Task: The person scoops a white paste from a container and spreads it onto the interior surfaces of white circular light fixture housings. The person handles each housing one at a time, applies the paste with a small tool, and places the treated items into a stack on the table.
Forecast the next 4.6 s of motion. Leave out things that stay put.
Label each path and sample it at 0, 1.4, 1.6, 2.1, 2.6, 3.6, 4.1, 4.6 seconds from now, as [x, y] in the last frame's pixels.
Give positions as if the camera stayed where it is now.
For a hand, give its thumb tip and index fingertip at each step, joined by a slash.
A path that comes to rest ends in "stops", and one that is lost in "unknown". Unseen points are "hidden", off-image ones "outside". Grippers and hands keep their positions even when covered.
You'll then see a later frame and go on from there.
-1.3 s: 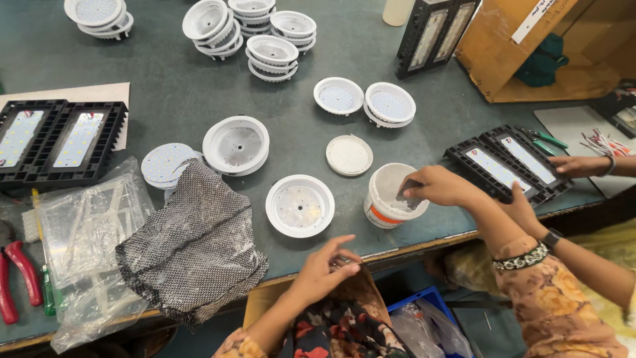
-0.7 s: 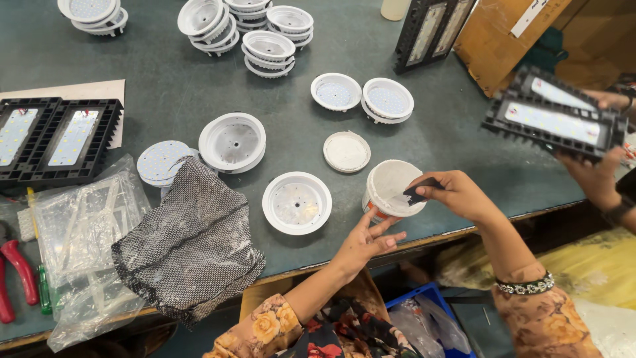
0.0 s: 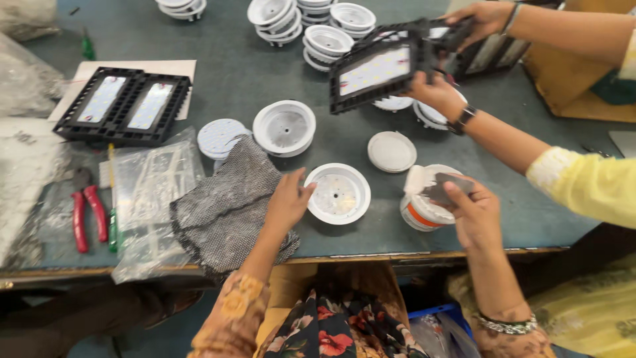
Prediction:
small dark flat scraper: [441, 189] [441, 201] [455, 212] [322, 194] [316, 199] [338, 224] [360, 210] [374, 219]
white round light housing: [337, 194] [335, 215] [333, 215] [330, 213] [327, 215] [327, 217] [326, 203] [350, 226]
left hand: [314, 186]/[303, 170] [312, 198]/[310, 187] [310, 198]/[307, 189] [308, 193]/[310, 185] [307, 195]/[309, 186] [310, 199]/[309, 189] [307, 197]/[302, 188] [281, 154]/[291, 151]
right hand: [450, 184]/[445, 176] [449, 210]/[445, 196] [464, 220]/[462, 206] [342, 200]/[328, 193] [336, 205]/[321, 197] [355, 231]/[342, 223] [365, 212]/[362, 205] [376, 220]/[373, 213]

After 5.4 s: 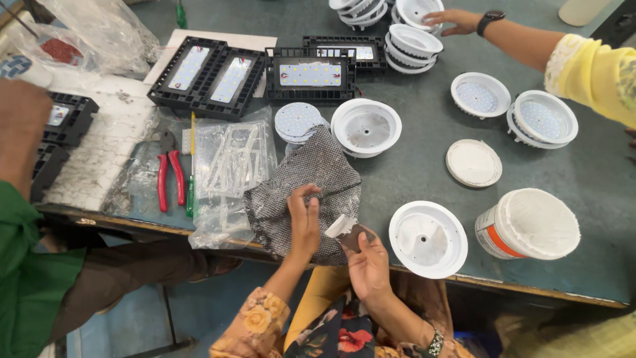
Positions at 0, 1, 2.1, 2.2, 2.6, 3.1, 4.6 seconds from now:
small dark flat scraper: [348, 232] [342, 240] [487, 249] [473, 250] [445, 234] [429, 224] [439, 219]
white round light housing: [427, 239] [427, 239] [427, 239] [427, 239] [427, 239] [422, 235] [417, 222]
black and white mesh cloth: [303, 196] [303, 196] [312, 170] [316, 179] stops
left hand: [316, 201]/[314, 188] [257, 224]/[241, 202] [295, 144]/[296, 136] [332, 207]/[333, 198] [401, 201]/[393, 184] [397, 223]/[391, 213] [390, 228]/[386, 217]
right hand: [365, 237]/[359, 229] [358, 237]/[353, 231] [505, 259]/[506, 248] [493, 257]/[492, 245] [455, 240]/[453, 228] [447, 234]/[442, 223] [455, 228]/[447, 216]

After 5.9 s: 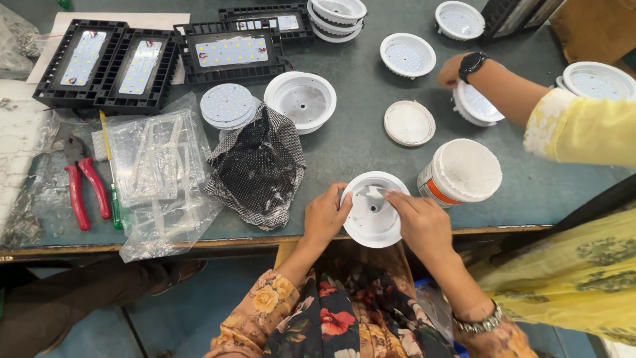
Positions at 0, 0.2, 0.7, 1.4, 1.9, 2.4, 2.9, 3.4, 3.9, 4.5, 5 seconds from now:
small dark flat scraper: [379, 193] [371, 199] [361, 202] [386, 207] [375, 217] [376, 199] [382, 191] [365, 208] [479, 201] [468, 170] [456, 174]
left hand: [351, 196]/[345, 189] [353, 195]/[347, 188] [351, 194]/[346, 187] [348, 193]/[343, 188] [350, 193]/[344, 188] [350, 194]/[345, 187] [349, 194]/[343, 187] [350, 195]/[345, 188] [349, 177]/[330, 157] [272, 88]/[258, 73] [253, 115]/[220, 75]
right hand: [402, 207]/[390, 195] [384, 211]/[372, 198] [380, 219]/[366, 205] [399, 224]/[388, 210] [387, 235]/[376, 219] [388, 219]/[376, 203] [395, 207]/[382, 193] [380, 224]/[367, 210] [485, 207]/[488, 197] [470, 174]/[461, 167] [454, 176]/[448, 173]

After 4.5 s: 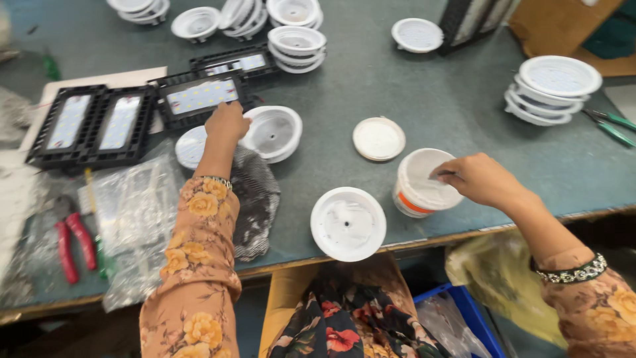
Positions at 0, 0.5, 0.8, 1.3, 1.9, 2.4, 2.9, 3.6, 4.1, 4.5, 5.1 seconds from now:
small dark flat scraper: [441, 176] [436, 181] [456, 172] [457, 168] [460, 176] [454, 157] [384, 219] [392, 257] [371, 238] [384, 246] [374, 250]
round LED plate: [197, 146] [197, 146] [220, 129] [210, 124] [304, 190] [378, 212] [358, 216] [331, 230] [334, 241] [333, 234] [330, 224]
left hand: [252, 121]/[238, 110] [236, 149]/[204, 116] [235, 147]/[204, 119] [229, 131]/[193, 103] [288, 211]/[296, 166] [349, 196]/[383, 189] [331, 197]/[374, 187] [312, 211]/[352, 191] [332, 251]/[348, 193] [330, 248]/[343, 191] [339, 251]/[332, 189]
right hand: [443, 181]/[435, 175] [434, 183]/[429, 181] [453, 171]/[444, 172] [457, 166]/[449, 162] [462, 173]/[452, 172] [460, 152]/[451, 147] [413, 229]/[402, 225] [422, 266]/[408, 260] [399, 248]/[389, 239] [410, 255]/[402, 247] [402, 259]/[393, 250]

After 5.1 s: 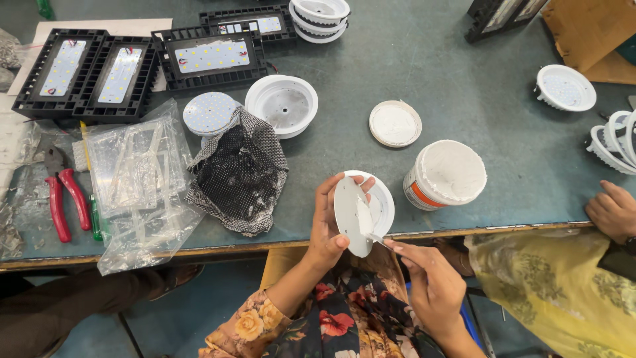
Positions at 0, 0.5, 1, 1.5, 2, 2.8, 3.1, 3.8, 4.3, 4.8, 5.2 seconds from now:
small dark flat scraper: [381, 241] [387, 220] [399, 204] [385, 221] [382, 216] [365, 208] [363, 206] [352, 219] [354, 242] [362, 207] [350, 256]
round LED plate: [353, 217] [360, 216] [369, 227] [366, 222] [361, 224] [347, 219] [346, 217] [346, 208] [335, 197] [346, 211] [333, 197]
left hand: [346, 240]/[341, 172] [353, 243]/[350, 173] [364, 266]/[366, 180] [371, 263]/[361, 181] [361, 259]/[352, 179] [345, 256]/[340, 170] [346, 256]/[340, 172] [333, 226]/[344, 167] [313, 205]/[329, 163] [320, 214]/[354, 171] [306, 204]/[336, 161]
right hand: [409, 252]/[400, 243] [407, 228]/[400, 220] [415, 208]/[414, 197] [400, 229]/[396, 217] [398, 225]/[395, 214] [382, 216]/[378, 209] [389, 214]/[386, 206] [380, 233]/[376, 226] [384, 257]/[380, 252] [388, 218]/[378, 209] [383, 266]/[373, 256]

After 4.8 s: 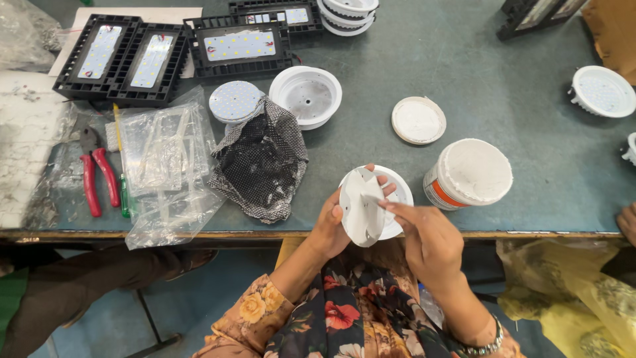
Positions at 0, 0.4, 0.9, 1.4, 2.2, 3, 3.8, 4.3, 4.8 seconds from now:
small dark flat scraper: [378, 203] [364, 251] [415, 215] [470, 222] [500, 255] [534, 275] [463, 231] [469, 238] [458, 179]
white round light housing: [378, 202] [378, 202] [378, 202] [378, 202] [361, 138] [463, 95] [528, 106] stops
round LED plate: [362, 207] [348, 192] [362, 207] [375, 200] [362, 140] [462, 97] [526, 108] stops
white round light housing: [305, 95] [305, 95] [305, 95] [305, 95] [305, 95] [305, 95] [327, 90] [372, 196] [360, 190]
left hand: [336, 208]/[370, 167] [322, 198]/[351, 157] [342, 223]/[371, 167] [376, 213]/[367, 161] [337, 148]/[332, 143] [439, 89]/[428, 81] [327, 116]/[324, 106] [374, 242]/[382, 210] [452, 214]/[427, 146]
right hand: [403, 215]/[394, 205] [397, 263]/[388, 252] [436, 226]/[435, 216] [491, 231]/[493, 225] [524, 264]/[520, 254] [560, 284]/[555, 271] [491, 238]/[485, 222] [487, 244]/[484, 231] [459, 181]/[455, 169]

